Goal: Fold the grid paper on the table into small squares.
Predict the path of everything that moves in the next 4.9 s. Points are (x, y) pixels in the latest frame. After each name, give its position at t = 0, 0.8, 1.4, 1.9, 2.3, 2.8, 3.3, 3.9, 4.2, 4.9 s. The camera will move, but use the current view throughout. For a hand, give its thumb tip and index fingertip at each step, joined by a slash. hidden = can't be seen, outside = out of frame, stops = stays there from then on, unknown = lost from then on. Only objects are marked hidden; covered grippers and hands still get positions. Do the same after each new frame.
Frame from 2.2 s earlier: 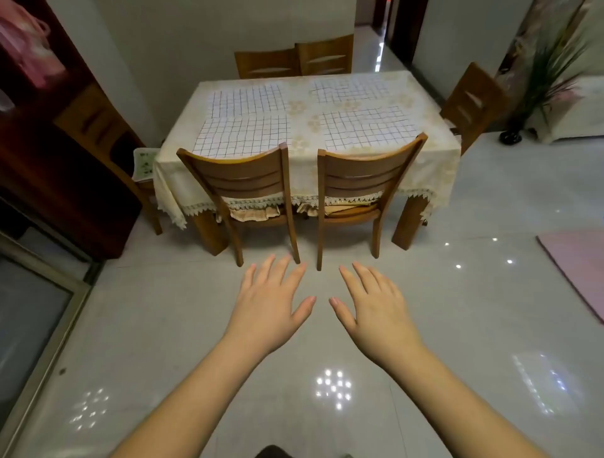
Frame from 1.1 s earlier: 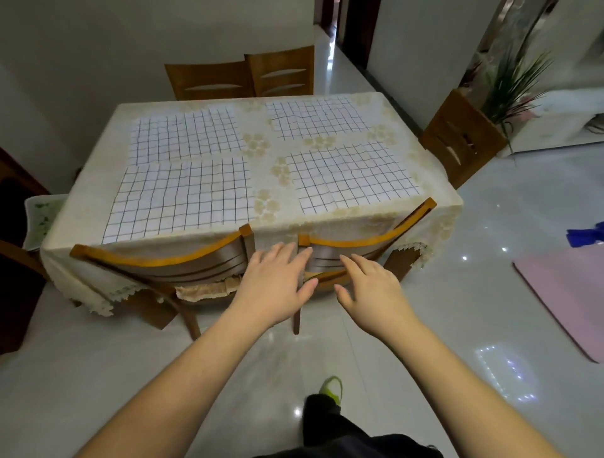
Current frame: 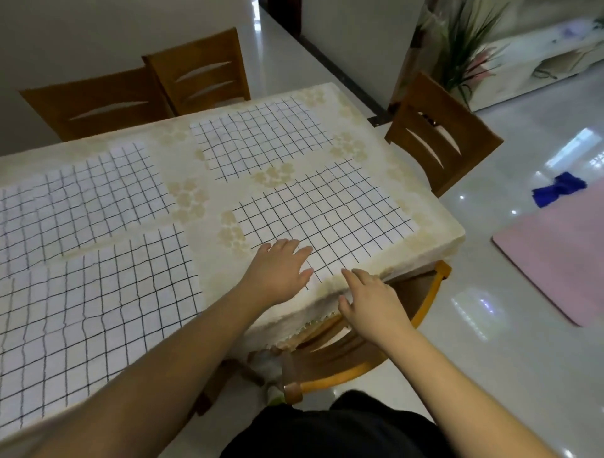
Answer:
white grid paper: (323, 219) (323, 219) (326, 222) (326, 220) (322, 217) (329, 191) (307, 199) (289, 237) (291, 237) (308, 251)
left hand: (311, 265)/(310, 241) (313, 226)/(315, 212) (303, 208)/(315, 206) (310, 198)/(317, 203) (298, 200)/(310, 199) (320, 159)/(319, 155) (265, 192)/(266, 174) (245, 233)/(229, 229) (248, 232)/(234, 232) (274, 267)/(279, 258)
right hand: (339, 293)/(343, 264) (344, 257)/(356, 240) (346, 249)/(352, 249) (343, 247)/(353, 247) (346, 246)/(353, 246) (365, 207)/(365, 206) (308, 254)/(298, 240) (311, 262)/(313, 250) (304, 259)/(304, 244) (325, 253)/(323, 249)

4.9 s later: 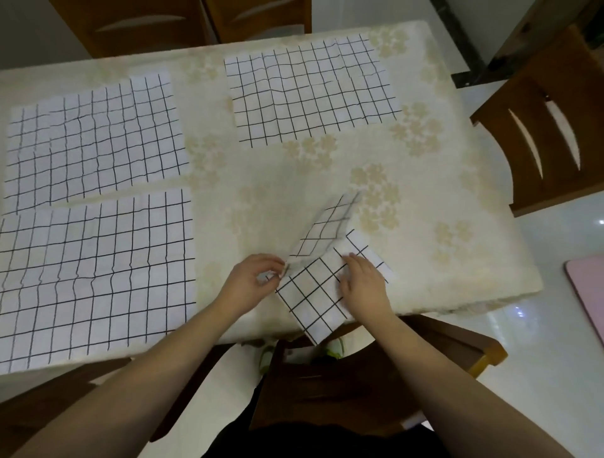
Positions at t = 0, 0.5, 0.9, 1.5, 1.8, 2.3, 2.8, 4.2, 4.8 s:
white grid paper: (323, 269) (336, 276) (333, 278) (327, 283) (324, 287) (321, 284) (307, 290) (286, 289) (340, 355)
left hand: (277, 279)/(284, 272) (286, 278)/(297, 276) (311, 245)/(302, 246) (309, 255)/(302, 246) (307, 265)/(301, 253) (302, 257)/(301, 237) (283, 261)/(281, 247) (247, 268)/(242, 241) (296, 331)/(301, 313)
right hand: (344, 275)/(345, 263) (388, 290)/(387, 274) (367, 281)/(374, 278) (371, 289)/(370, 297) (372, 291)/(374, 296) (371, 286)/(379, 290) (342, 285)/(346, 294) (315, 293)/(326, 302) (385, 375)/(381, 370)

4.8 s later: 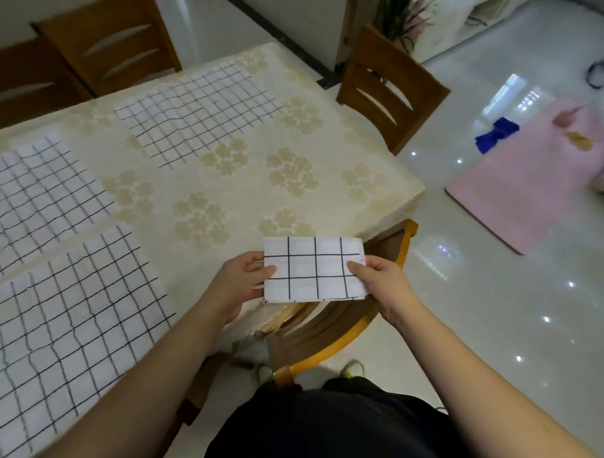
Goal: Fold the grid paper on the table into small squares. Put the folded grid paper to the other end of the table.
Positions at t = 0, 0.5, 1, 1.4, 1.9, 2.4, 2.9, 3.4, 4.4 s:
white grid paper: (314, 269) (463, 307) (553, 326) (544, 268) (548, 197) (566, 140) (519, 88) (482, 47) (414, 7)
left hand: (275, 268)/(273, 257) (420, 287)/(419, 288) (515, 295)/(503, 298) (504, 244)/(501, 246) (511, 182)/(506, 184) (536, 135)/(533, 132) (492, 83)/(491, 83) (459, 45)/(456, 48) (401, 12)/(399, 12)
right hand: (349, 264)/(346, 264) (506, 317)/(499, 312) (603, 345)/(591, 340) (582, 280)/(575, 275) (583, 206)/(580, 201) (594, 143)/(590, 139) (543, 88)/(538, 85) (503, 43)/(500, 41) (426, 0)/outside

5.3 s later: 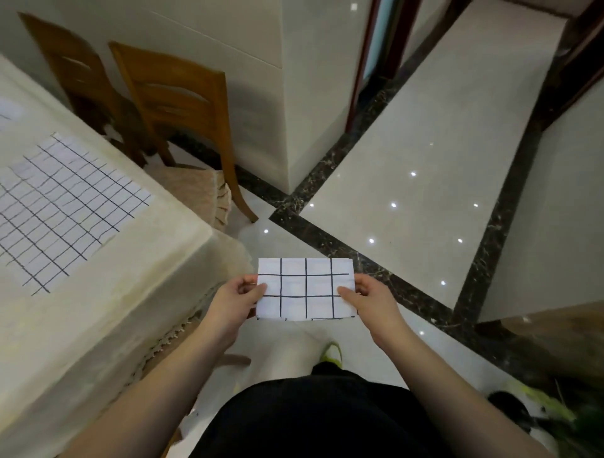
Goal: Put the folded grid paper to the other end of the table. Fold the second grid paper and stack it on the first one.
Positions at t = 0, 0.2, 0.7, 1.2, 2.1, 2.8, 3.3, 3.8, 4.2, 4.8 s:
white grid paper: (306, 289) (303, 258) (234, 240) (168, 240) (151, 234) (157, 244) stops
left hand: (264, 285)/(264, 281) (260, 263)/(260, 261) (197, 257)/(194, 258) (130, 264)/(132, 264) (132, 253)/(122, 251) (156, 255)/(118, 255) (112, 246)/(96, 241) (24, 239)/(13, 240) (3, 248)/outside (2, 251)/outside
right hand: (339, 287)/(340, 277) (335, 253)/(335, 243) (263, 227)/(258, 220) (196, 222)/(191, 221) (151, 213)/(150, 210) (170, 231)/(159, 221) (139, 190)/(135, 189) (106, 162)/(106, 164) (98, 165)/(105, 160) (93, 172)/(111, 171)

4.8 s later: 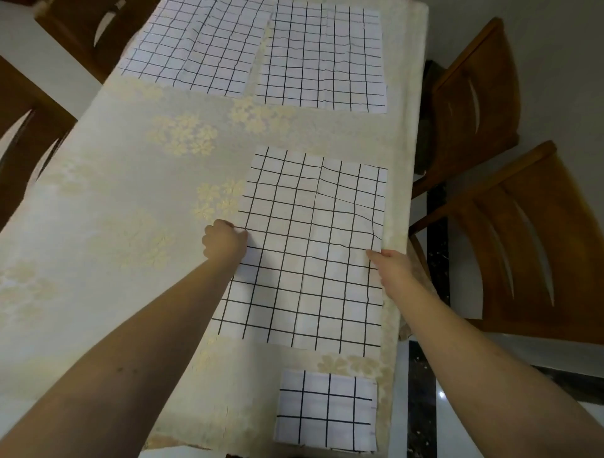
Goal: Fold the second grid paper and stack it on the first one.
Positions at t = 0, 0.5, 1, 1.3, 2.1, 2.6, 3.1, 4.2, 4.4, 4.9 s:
white grid paper: (307, 246) (306, 246) (312, 249) (317, 260) (344, 279) (335, 293) (285, 314) (284, 315) (291, 321) (333, 329)
left hand: (241, 233)/(229, 229) (241, 225)/(238, 230) (240, 226)/(235, 208) (235, 221)/(236, 208) (231, 225)/(227, 226) (208, 248)/(214, 251) (218, 237)/(218, 242) (224, 280)/(219, 281) (264, 285)/(262, 269) (314, 291)/(313, 287)
right hand: (366, 249)/(377, 252) (371, 249)/(380, 249) (393, 244)/(397, 234) (410, 247)/(409, 236) (465, 246)/(460, 241) (455, 260)/(449, 252) (396, 263)/(396, 251) (309, 269)/(300, 269) (320, 270)/(306, 272) (388, 288)/(373, 285)

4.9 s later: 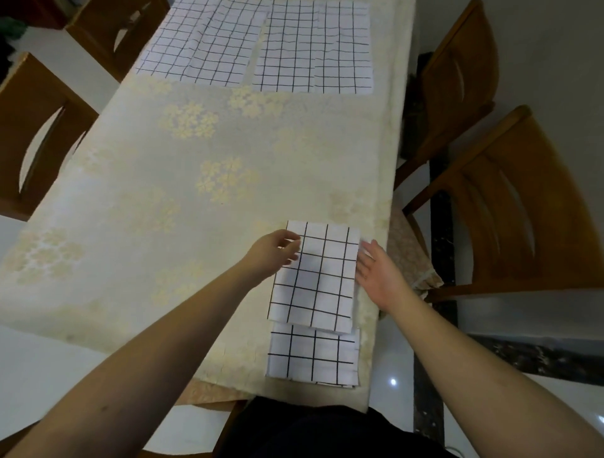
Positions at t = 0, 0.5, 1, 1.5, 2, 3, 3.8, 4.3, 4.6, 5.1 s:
white grid paper: (316, 276) (315, 276) (320, 268) (320, 260) (328, 267) (321, 338) (315, 354) stops
left hand: (298, 242)/(299, 241) (293, 233)/(288, 234) (306, 222)/(306, 226) (280, 211)/(284, 220) (295, 262)/(297, 246) (284, 335)/(279, 318) (279, 338)/(268, 311) (301, 366)/(303, 332) (294, 371)/(284, 323) (294, 373)/(282, 322)
right hand: (366, 240)/(357, 243) (349, 264)/(359, 246) (352, 261)/(372, 248) (350, 255)/(349, 263) (364, 261)/(368, 244) (356, 334)/(355, 331) (348, 346)/(357, 341) (311, 364)/(317, 329) (323, 365)/(334, 327) (323, 364)/(334, 326)

